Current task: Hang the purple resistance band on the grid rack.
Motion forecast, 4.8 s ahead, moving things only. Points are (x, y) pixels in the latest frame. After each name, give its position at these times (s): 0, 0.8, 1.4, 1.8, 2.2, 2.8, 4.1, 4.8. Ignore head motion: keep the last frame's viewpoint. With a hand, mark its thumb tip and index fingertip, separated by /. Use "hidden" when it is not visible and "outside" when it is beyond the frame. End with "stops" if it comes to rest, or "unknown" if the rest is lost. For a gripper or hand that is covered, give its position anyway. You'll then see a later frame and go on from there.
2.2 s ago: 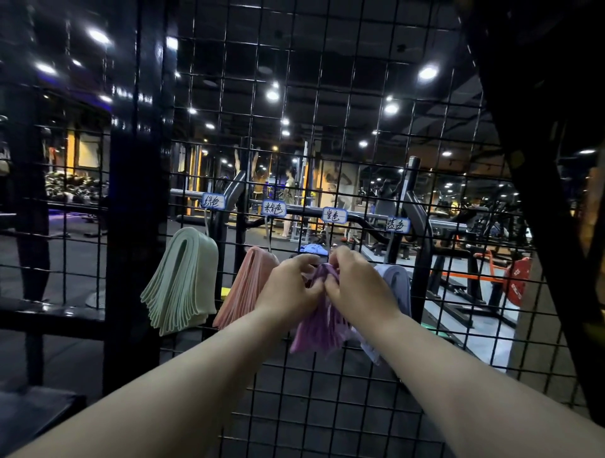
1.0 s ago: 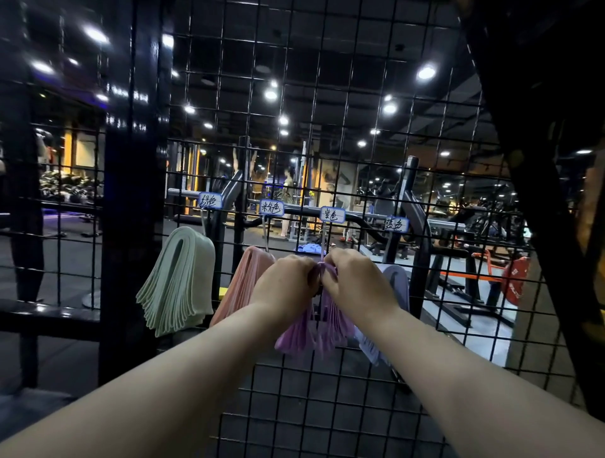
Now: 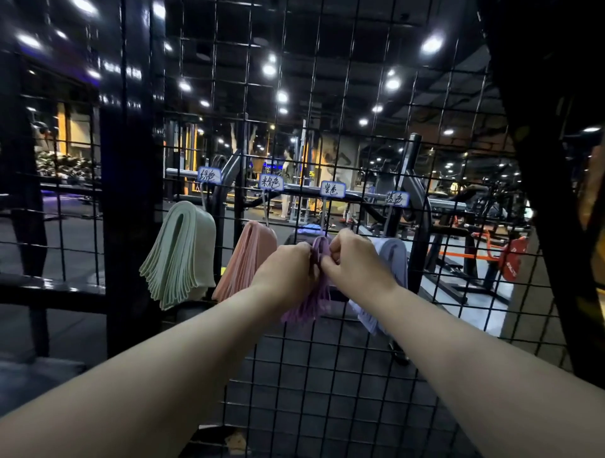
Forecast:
left hand: (315, 258)/(312, 259) (315, 298)/(318, 293) (311, 324)/(314, 292) (308, 323)/(312, 297) (314, 290)/(317, 299) (317, 249)/(312, 246) (320, 263)/(320, 261) (286, 281)/(272, 301)
right hand: (324, 251)/(333, 250) (312, 285)/(325, 292) (337, 312)/(332, 319) (333, 311)/(332, 318) (322, 291)/(332, 312) (330, 254)/(328, 260) (328, 265)/(317, 272) (337, 267)/(329, 274)

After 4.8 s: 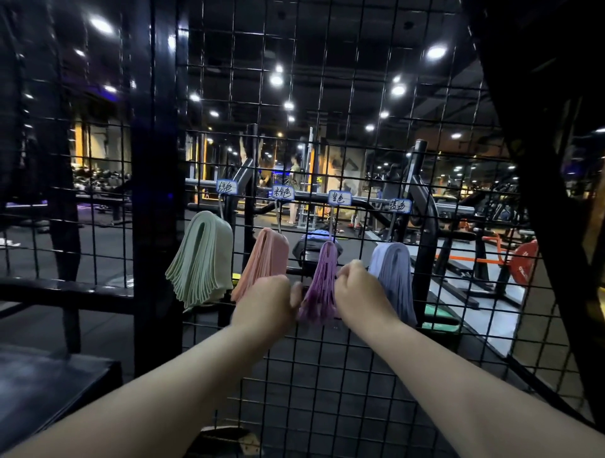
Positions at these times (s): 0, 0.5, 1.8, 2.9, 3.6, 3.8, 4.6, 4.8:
green resistance band bundle: (202, 259) (202, 259) (213, 253) (209, 253) (220, 254) (193, 254) (203, 260) (203, 260)
left hand: (299, 283)/(287, 303) (268, 242)/(254, 239) (196, 228)/(173, 209) (214, 236)/(204, 234) (222, 235)/(205, 229) (249, 234)/(225, 217) (394, 266)/(390, 260) (390, 268)/(388, 261)
right hand: (345, 270)/(338, 277) (282, 259)/(279, 249) (221, 249)/(220, 236) (207, 262)/(203, 244) (231, 259)/(224, 249) (270, 262)/(261, 253) (405, 266)/(416, 260) (397, 270)/(395, 265)

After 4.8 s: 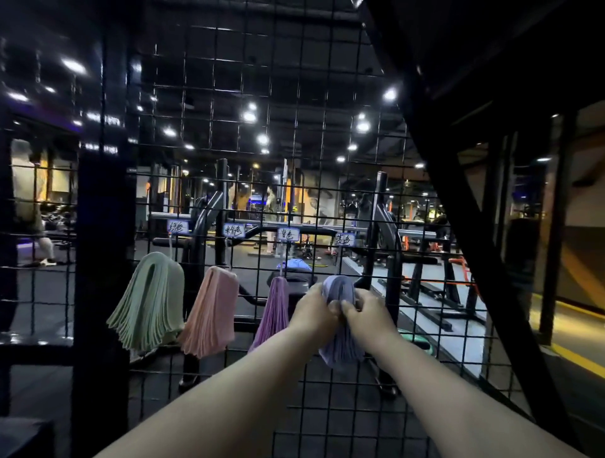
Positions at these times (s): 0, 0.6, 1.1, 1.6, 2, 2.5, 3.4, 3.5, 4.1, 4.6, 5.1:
green resistance band bundle: (149, 302) (149, 302) (149, 302) (154, 288) (162, 292) (160, 299) (155, 298) (156, 295) (160, 293) (159, 292) (155, 301)
pink resistance band bundle: (211, 313) (211, 313) (214, 292) (191, 301) stops
left hand: (336, 301)/(335, 294) (332, 317)/(333, 313) (220, 304)/(206, 276) (171, 301)/(149, 274) (145, 286)/(137, 273) (145, 278)/(144, 270) (140, 280)/(137, 281) (138, 288)/(139, 285) (129, 332)/(134, 321) (134, 321)/(129, 313) (136, 254)/(143, 249)
right hand: (343, 302)/(343, 297) (341, 304)/(352, 297) (263, 310)/(269, 290) (222, 314)/(228, 297) (166, 293)/(180, 281) (154, 276)/(174, 278) (151, 284)/(177, 265) (147, 293)/(176, 271) (145, 321)/(173, 295) (137, 315)/(179, 287) (161, 254)/(164, 260)

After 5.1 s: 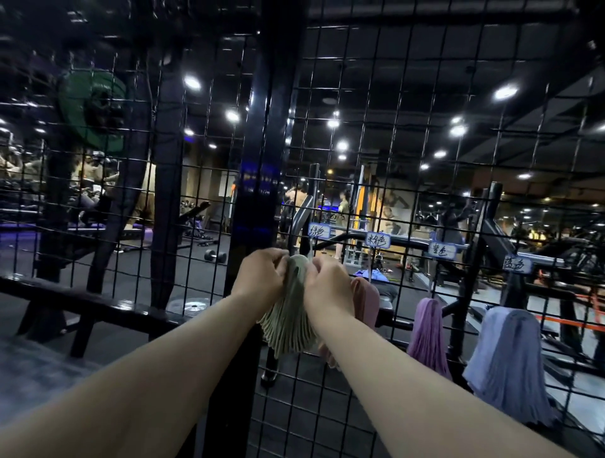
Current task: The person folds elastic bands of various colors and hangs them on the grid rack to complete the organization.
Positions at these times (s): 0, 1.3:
left hand: (286, 256)/(288, 252) (264, 324)/(261, 349)
right hand: (311, 260)/(309, 265) (313, 321)/(313, 329)

